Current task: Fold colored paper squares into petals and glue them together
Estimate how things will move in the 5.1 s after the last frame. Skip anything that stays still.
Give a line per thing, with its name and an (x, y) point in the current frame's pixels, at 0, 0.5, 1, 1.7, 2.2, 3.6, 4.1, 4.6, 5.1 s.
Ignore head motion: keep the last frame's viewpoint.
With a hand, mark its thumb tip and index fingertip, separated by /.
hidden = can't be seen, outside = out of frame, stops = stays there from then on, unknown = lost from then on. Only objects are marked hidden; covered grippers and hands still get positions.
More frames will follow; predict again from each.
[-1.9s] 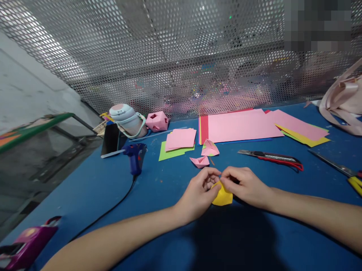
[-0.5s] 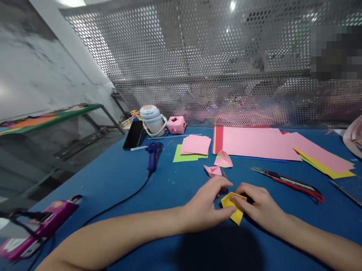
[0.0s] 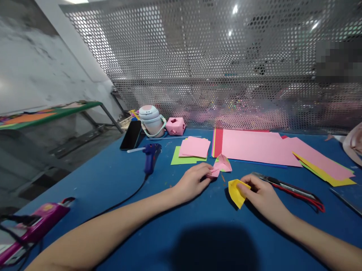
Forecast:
yellow folded paper petal: (238, 193) (240, 196) (232, 199) (237, 183) (234, 181) (230, 194) (223, 184) (225, 186) (226, 187)
pink folded paper petal: (213, 172) (223, 188) (224, 190) (219, 191) (222, 194) (232, 209) (226, 200) stops
left hand: (210, 178)/(213, 181) (218, 198)/(224, 203) (219, 195)/(225, 178) (220, 182)/(221, 184) (223, 183)/(219, 186) (229, 197)/(225, 202) (222, 193)/(231, 187) (220, 197)/(235, 191) (223, 194)/(224, 192)
right hand: (238, 185)/(238, 189) (238, 185)/(238, 189) (235, 191)/(230, 192) (241, 179)/(239, 181) (238, 179)/(243, 183) (233, 193)/(226, 197) (235, 189)/(228, 187) (233, 189)/(233, 193) (232, 191)/(236, 199)

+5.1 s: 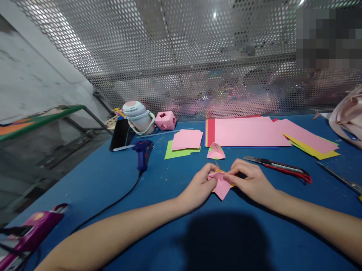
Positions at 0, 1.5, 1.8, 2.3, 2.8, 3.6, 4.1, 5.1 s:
yellow folded paper petal: (220, 172) (221, 175) (218, 176) (215, 173) (219, 177) (217, 196) (216, 196) (218, 178)
left hand: (218, 179)/(219, 177) (222, 182)/(227, 179) (223, 180)/(220, 182) (220, 176)/(216, 180) (222, 179)/(230, 181) (220, 175)/(231, 171) (221, 174)/(233, 174) (218, 181)/(224, 181)
right hand: (226, 175)/(231, 182) (228, 179)/(230, 185) (225, 178)/(225, 182) (227, 176)/(228, 179) (229, 174)/(227, 179) (231, 175)/(229, 181) (231, 176)/(229, 182) (226, 181)/(229, 190)

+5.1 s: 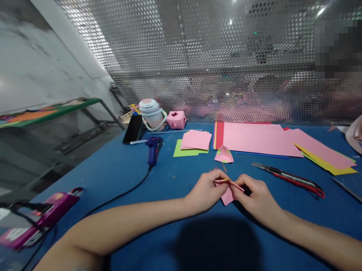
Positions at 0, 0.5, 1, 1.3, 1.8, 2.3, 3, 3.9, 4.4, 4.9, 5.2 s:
yellow folded paper petal: (225, 181) (233, 177) (254, 185) (259, 194) (202, 208) (199, 155) (205, 163) stops
pink folded paper petal: (228, 193) (231, 191) (258, 207) (260, 217) (203, 234) (199, 165) (204, 175) stops
blue hot glue gun: (154, 147) (154, 147) (154, 147) (155, 144) (189, 155) (238, 171) (229, 184) (227, 185) (230, 185) (227, 186) (226, 187)
left hand: (225, 185)/(230, 185) (233, 181)/(236, 182) (243, 188)/(263, 185) (247, 202)/(271, 191) (193, 212)/(216, 211) (198, 159)/(201, 162) (205, 166)/(205, 171) (206, 168)/(204, 174) stops
right hand: (233, 185)/(236, 194) (233, 185)/(240, 195) (176, 154)/(175, 147) (150, 150)/(160, 145) unknown

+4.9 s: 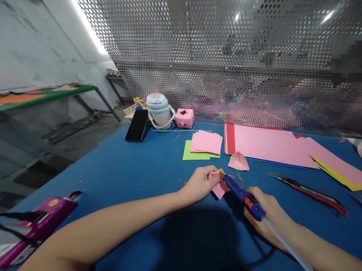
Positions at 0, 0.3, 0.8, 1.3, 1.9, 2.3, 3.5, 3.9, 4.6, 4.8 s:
yellow folded paper petal: (221, 172) (221, 173) (221, 171) (216, 167) (219, 178) (226, 196) (229, 192) (231, 196) (233, 206) (232, 205)
pink folded paper petal: (219, 186) (219, 186) (219, 185) (218, 179) (222, 194) (230, 216) (230, 212) (232, 211) (230, 223) (230, 224)
blue hot glue gun: (245, 198) (245, 199) (247, 198) (253, 197) (246, 185) (248, 188) (243, 181) stops
left hand: (221, 176)/(219, 182) (222, 177)/(218, 182) (221, 176)/(218, 182) (217, 174)/(214, 177) (220, 187)/(215, 188) (232, 205)/(225, 210) (227, 196)/(226, 197) (230, 197)/(228, 200) (228, 202)/(230, 211) (229, 200)/(230, 210)
right hand: (249, 205)/(246, 203) (249, 205)/(246, 204) (249, 205)/(246, 203) (251, 204)/(249, 201) (245, 193)/(242, 192) (264, 230)/(274, 233) (232, 196)/(231, 200) (236, 199)/(231, 201) (232, 199)/(235, 205) (234, 201)/(233, 207)

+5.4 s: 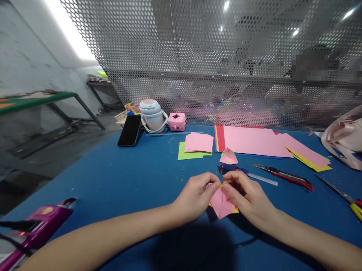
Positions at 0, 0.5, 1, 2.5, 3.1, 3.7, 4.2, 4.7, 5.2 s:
yellow folded paper petal: (222, 187) (221, 187) (215, 199) (215, 172) (212, 169) (214, 171) stops
pink folded paper petal: (222, 202) (225, 204) (222, 191) (215, 185) (214, 181) (213, 185) stops
blue hot glue gun: (232, 170) (232, 170) (232, 170) (237, 176) (243, 172) (239, 192) stops
left hand: (218, 182)/(219, 191) (220, 189)/(227, 192) (217, 180)/(218, 186) (220, 175)/(224, 183) (217, 170)/(220, 180) (216, 173)/(217, 185) (216, 173)/(216, 186) stops
right hand: (227, 187)/(224, 184) (228, 188)/(224, 194) (228, 185)/(226, 189) (242, 197)/(251, 206) (238, 178)/(239, 182) (238, 195)/(239, 197) (239, 195)/(241, 198) (240, 195)/(243, 199) (240, 195)/(244, 198)

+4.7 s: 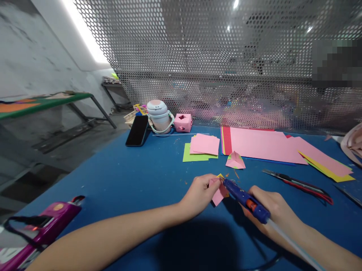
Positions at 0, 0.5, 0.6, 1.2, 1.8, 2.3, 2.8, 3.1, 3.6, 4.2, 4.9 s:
yellow folded paper petal: (221, 176) (221, 177) (220, 177) (221, 177) (221, 178) (219, 174) (221, 179) (225, 187) (231, 196) (232, 198) (230, 199)
pink folded paper petal: (219, 192) (219, 193) (219, 193) (219, 193) (219, 194) (219, 189) (222, 194) (226, 204) (231, 216) (229, 217) (228, 216)
blue hot glue gun: (248, 202) (249, 203) (248, 203) (248, 202) (248, 203) (255, 194) (244, 184) (246, 185) (244, 183) stops
left hand: (222, 179)/(220, 193) (222, 179)/(220, 193) (222, 179)/(220, 193) (221, 180)/(219, 194) (221, 180)/(219, 195) (224, 179)/(226, 188) (228, 183)/(229, 191) (232, 192)/(231, 202) (236, 202)/(236, 214) (227, 200)/(229, 206) (227, 200)/(228, 206)
right hand: (248, 204)/(251, 209) (249, 204)/(253, 208) (249, 205)/(253, 208) (248, 205)/(253, 209) (249, 206)/(254, 210) (248, 197)/(257, 204) (241, 188)/(242, 190) (250, 200)/(256, 198) (246, 209)/(243, 205) (237, 204)/(238, 208) (241, 209)/(229, 210)

